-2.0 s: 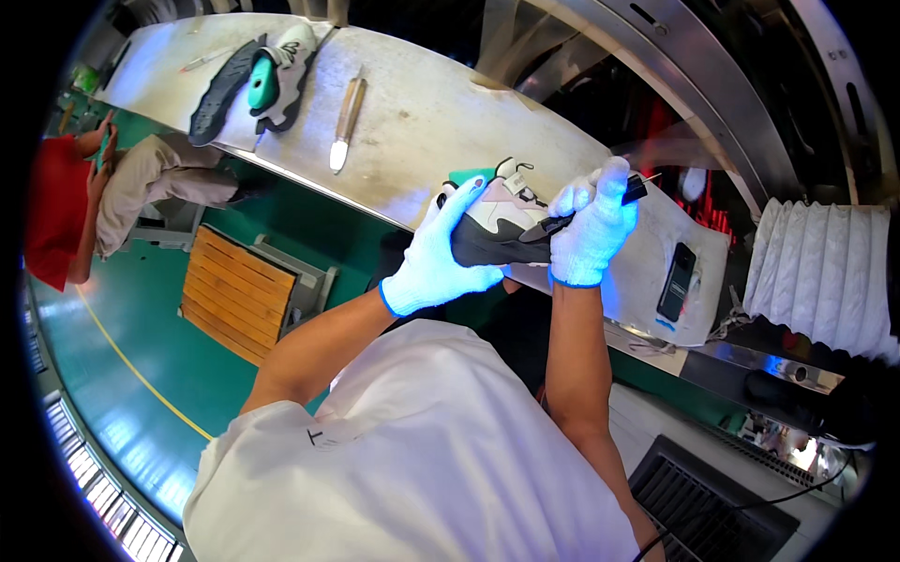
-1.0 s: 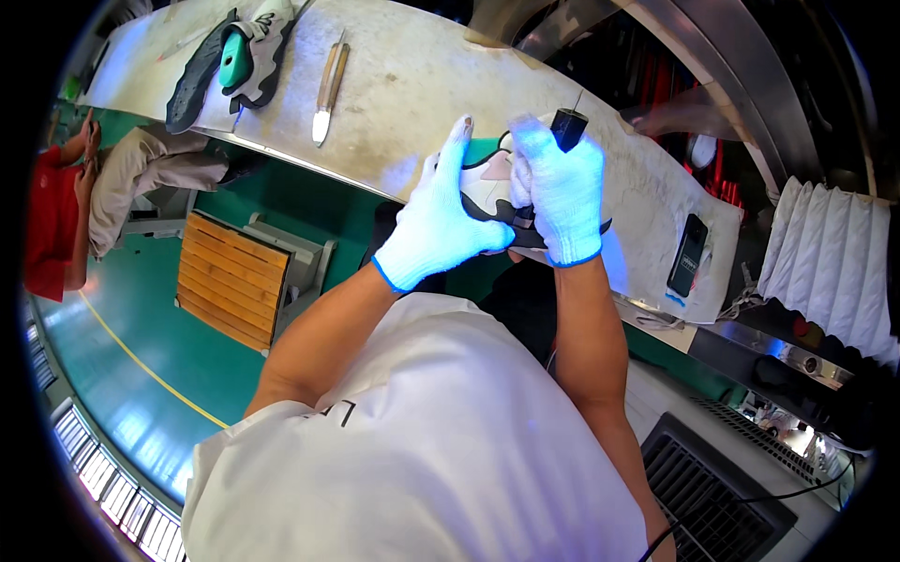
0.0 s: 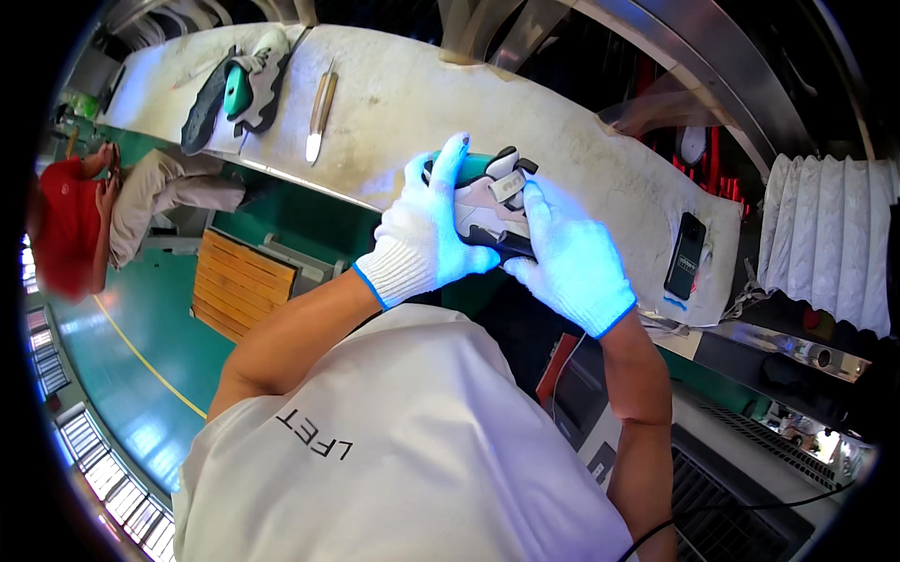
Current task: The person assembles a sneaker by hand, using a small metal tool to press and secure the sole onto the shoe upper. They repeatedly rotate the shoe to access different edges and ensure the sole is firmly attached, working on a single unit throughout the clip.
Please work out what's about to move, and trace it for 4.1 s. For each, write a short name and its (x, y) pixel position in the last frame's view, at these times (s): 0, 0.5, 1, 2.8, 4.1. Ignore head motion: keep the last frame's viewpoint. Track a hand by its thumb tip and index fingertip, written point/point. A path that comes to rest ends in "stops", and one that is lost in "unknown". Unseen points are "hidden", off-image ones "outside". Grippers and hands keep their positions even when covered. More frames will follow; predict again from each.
white and black sneaker on green last: (492, 207) (508, 178) (500, 164) (504, 197) (508, 193)
black-handled metal tool: (588, 182) (614, 192) (602, 222) (560, 176) (565, 178)
left hand: (481, 250)/(457, 137) (544, 231)/(572, 135) (561, 228)/(566, 190) (491, 243)/(498, 169) (506, 233)/(504, 182)
right hand: (515, 253)/(533, 183) (592, 158)/(580, 159) (604, 187)/(594, 184) (599, 133)/(564, 147) (603, 138)/(588, 159)

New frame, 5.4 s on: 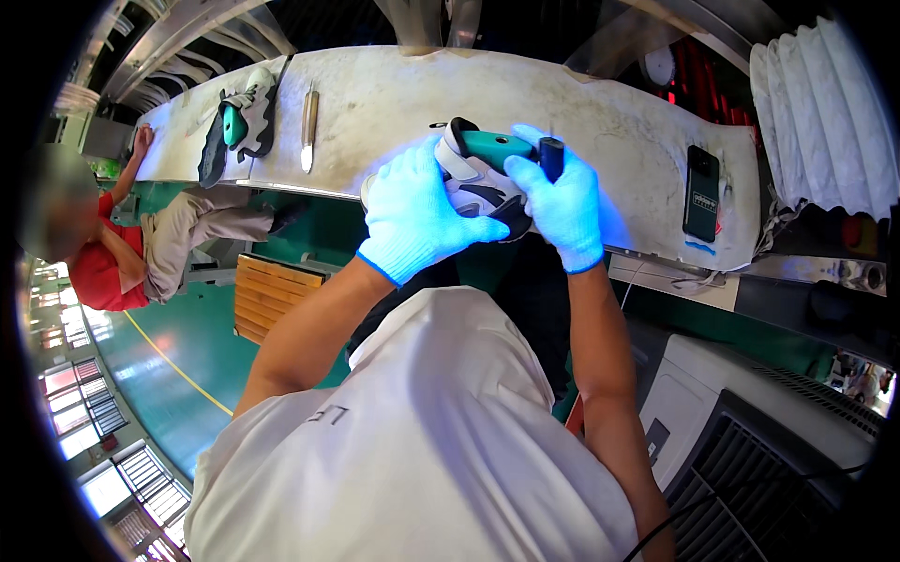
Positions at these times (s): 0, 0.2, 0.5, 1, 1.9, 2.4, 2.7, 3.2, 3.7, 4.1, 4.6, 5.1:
white and black sneaker on green last: (467, 187) (475, 180) (471, 183) (461, 186) (465, 167) (478, 161) (477, 164) (479, 168) (475, 182) (460, 214) (455, 242) (450, 221)
black-handled metal tool: (550, 169) (566, 216) (552, 200) (534, 196) (538, 151) (581, 188) (561, 182) (553, 178) (542, 203) (551, 197) (494, 183) (517, 152)
left hand: (493, 222)/(454, 154) (487, 213)/(452, 143) (486, 226)/(458, 140) (473, 237)/(446, 139) (481, 212)/(453, 141) (485, 205)/(452, 134) (483, 214)/(455, 133) (480, 215)/(457, 127) (478, 230)/(451, 141) (465, 247)/(447, 182) (460, 279)/(448, 248) (474, 241)/(459, 193)
right hand: (517, 159)/(520, 140) (589, 161)/(569, 186) (553, 157)/(536, 172) (496, 162)/(539, 147) (539, 104)/(529, 131) (612, 139)/(599, 147) (572, 140)/(566, 158) (566, 129)/(561, 147) (547, 155)/(538, 158) (549, 156)/(537, 156) (480, 187)/(478, 189) (493, 137)/(501, 145)

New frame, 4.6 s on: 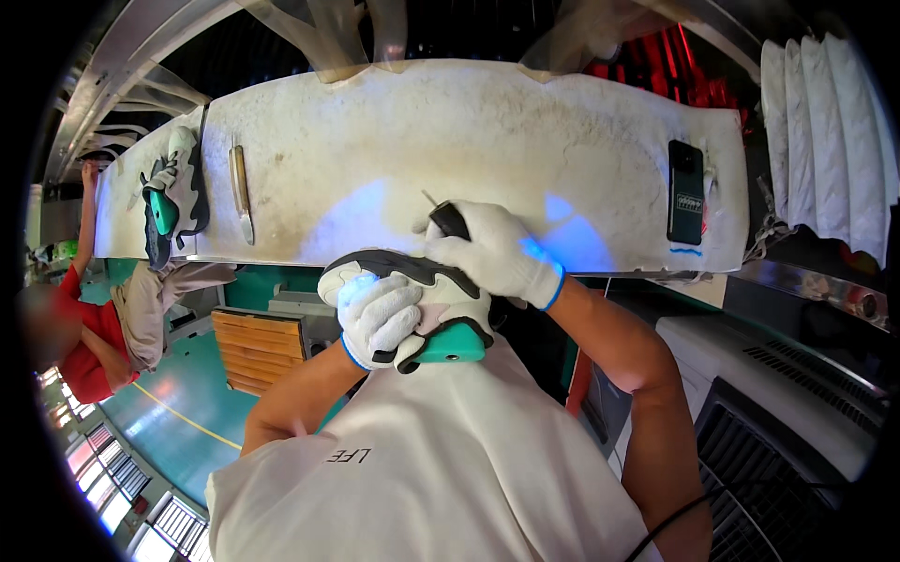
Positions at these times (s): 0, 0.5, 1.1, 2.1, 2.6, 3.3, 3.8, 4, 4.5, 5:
white and black sneaker on green last: (422, 302) (412, 283) (432, 215) (419, 174) (434, 210) hidden hidden hidden hidden hidden
black-handled metal tool: (454, 229) (476, 187) (552, 227) (543, 227) (590, 215) stops
left hand: (434, 338)/(416, 310) (442, 296)/(417, 252) (448, 265)/(385, 159) (420, 225)/(394, 132) (398, 251)/(361, 171) (367, 204)/(348, 184) (377, 209)/(357, 190) (375, 210)/(354, 193) (339, 104)/(313, 71) (332, 41)/(319, 31)
right hand: (439, 236)/(437, 235) (445, 171)/(455, 173) (531, 180)/(528, 187) (510, 219)/(521, 200) (474, 224)/(467, 179) unknown

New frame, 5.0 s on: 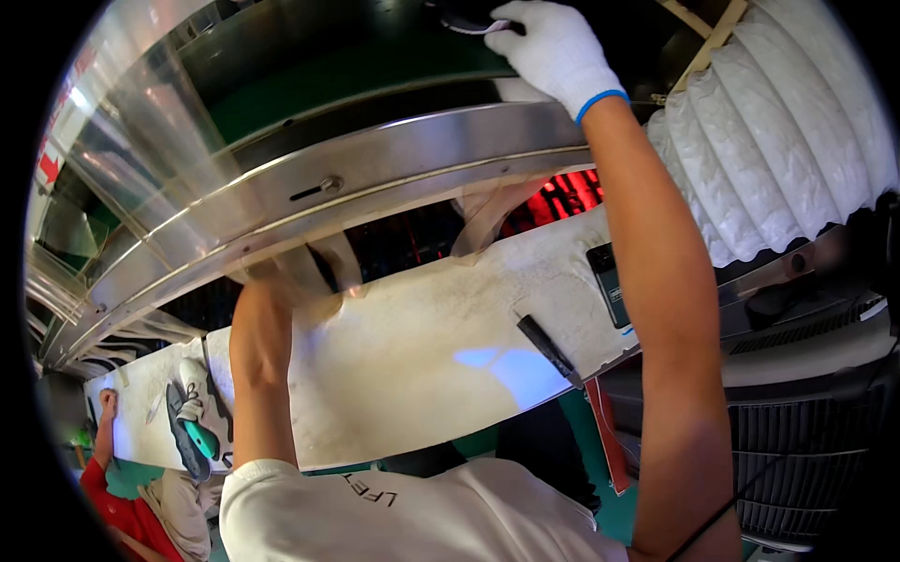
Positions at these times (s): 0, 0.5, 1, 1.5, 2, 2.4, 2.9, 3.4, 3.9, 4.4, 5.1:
white sneaker upper on green last: hidden hidden hidden hidden (421, 421) (422, 421) (411, 423) (413, 407) (448, 410) (459, 431) (461, 438)
black sole with pink tread: (464, 17) (438, 23) (413, 37) (410, 7) (440, 10) (512, 313) (475, 382) (502, 433) (508, 459) (502, 480) (510, 485)
left hand: (286, 261)/(270, 251) (426, 271)/(412, 229) (462, 202)/(451, 186) (372, 185)/(378, 181) (434, 471)/(429, 442) (451, 463)/(442, 434) (445, 498)/(400, 467) (442, 460)/(427, 434) (481, 454)/(470, 456) (508, 497)/(476, 493) (513, 494)/(477, 505)
right hand: (493, 35)/(495, 23) (473, 41)/(476, 40) (439, 46)/(455, 41) (422, 33)/(436, 45) (455, 34)/(452, 23) (539, 402)/(531, 380) (498, 443)/(506, 408) (520, 455)/(520, 446) (515, 451)/(511, 430) (504, 479)/(508, 467) (507, 484)/(520, 474)

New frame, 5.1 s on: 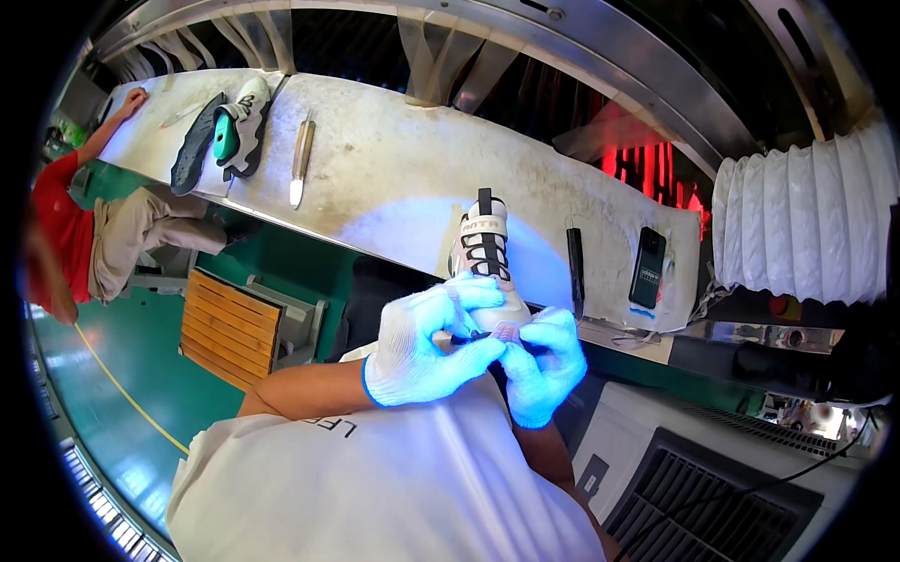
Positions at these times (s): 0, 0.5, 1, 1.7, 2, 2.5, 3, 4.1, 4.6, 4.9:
white sneaker upper on green last: (487, 267) (468, 265) (467, 251) (449, 235) (450, 239) (447, 233) (438, 223) (437, 215) (437, 215) (412, 209)
black sole with pink tread: (503, 334) (485, 348) (470, 327) (435, 291) (447, 299) (439, 284) (432, 264) (429, 248) (428, 246) (388, 247)
left hand: (502, 344)/(464, 332) (457, 340)/(471, 307) (446, 330)/(451, 280) (427, 298)/(423, 253) (437, 301)/(425, 253) (423, 291)/(424, 245) (424, 265)/(415, 221) (430, 267)/(431, 208) (433, 270)/(425, 211) (407, 237)/(375, 202)
right hand: (494, 338)/(520, 330) (452, 337)/(504, 300) (435, 323)/(496, 269) (392, 292)/(452, 243) (413, 301)/(478, 260) (407, 289)/(467, 248) (398, 278)/(461, 228) (409, 269)/(460, 218) (409, 271)/(457, 217) (378, 260)/(420, 208)

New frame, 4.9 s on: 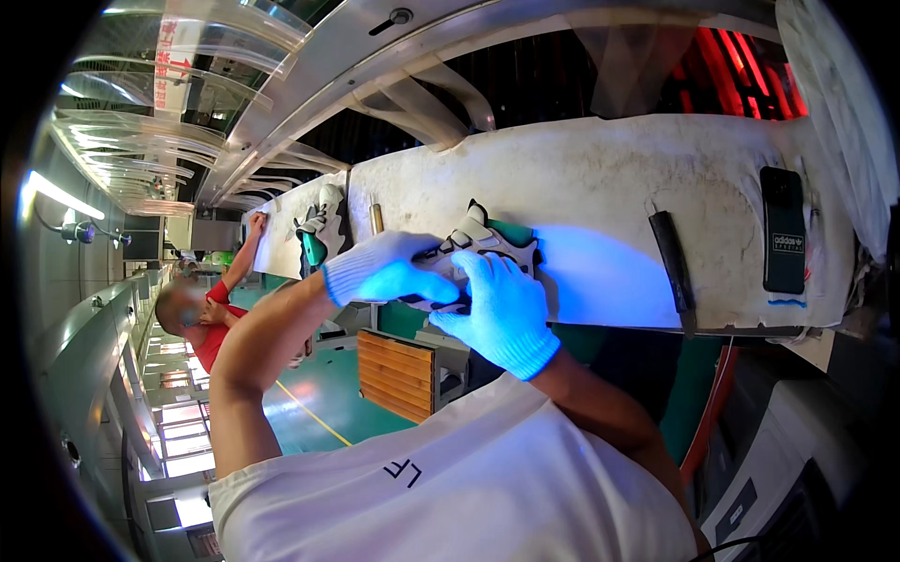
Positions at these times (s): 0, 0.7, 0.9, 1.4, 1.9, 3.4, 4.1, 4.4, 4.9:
white sneaker upper on green last: (471, 253) (483, 287) (482, 283) (479, 274) (486, 275) (485, 329) (486, 313) (519, 313) (522, 320)
black sole with pink tread: (443, 303) (466, 326) (464, 325) (478, 318) (491, 316) (469, 364) (458, 318) (507, 410) (512, 412)
left hand: (448, 294)/(434, 259) (446, 350)/(448, 292) (442, 349)/(449, 294) (466, 339)/(455, 272) (476, 339)/(468, 272) (507, 401)/(491, 350) (458, 406)/(454, 394) (520, 432)/(503, 381) (526, 431)/(516, 389)
right hand: (438, 318)/(457, 259) (484, 346)/(514, 301) (483, 337)/(512, 295) (468, 331)/(491, 281) (478, 335)/(502, 280) (437, 388)/(453, 335) (461, 429)/(487, 373) (496, 427)/(524, 377) (511, 425)/(526, 392)

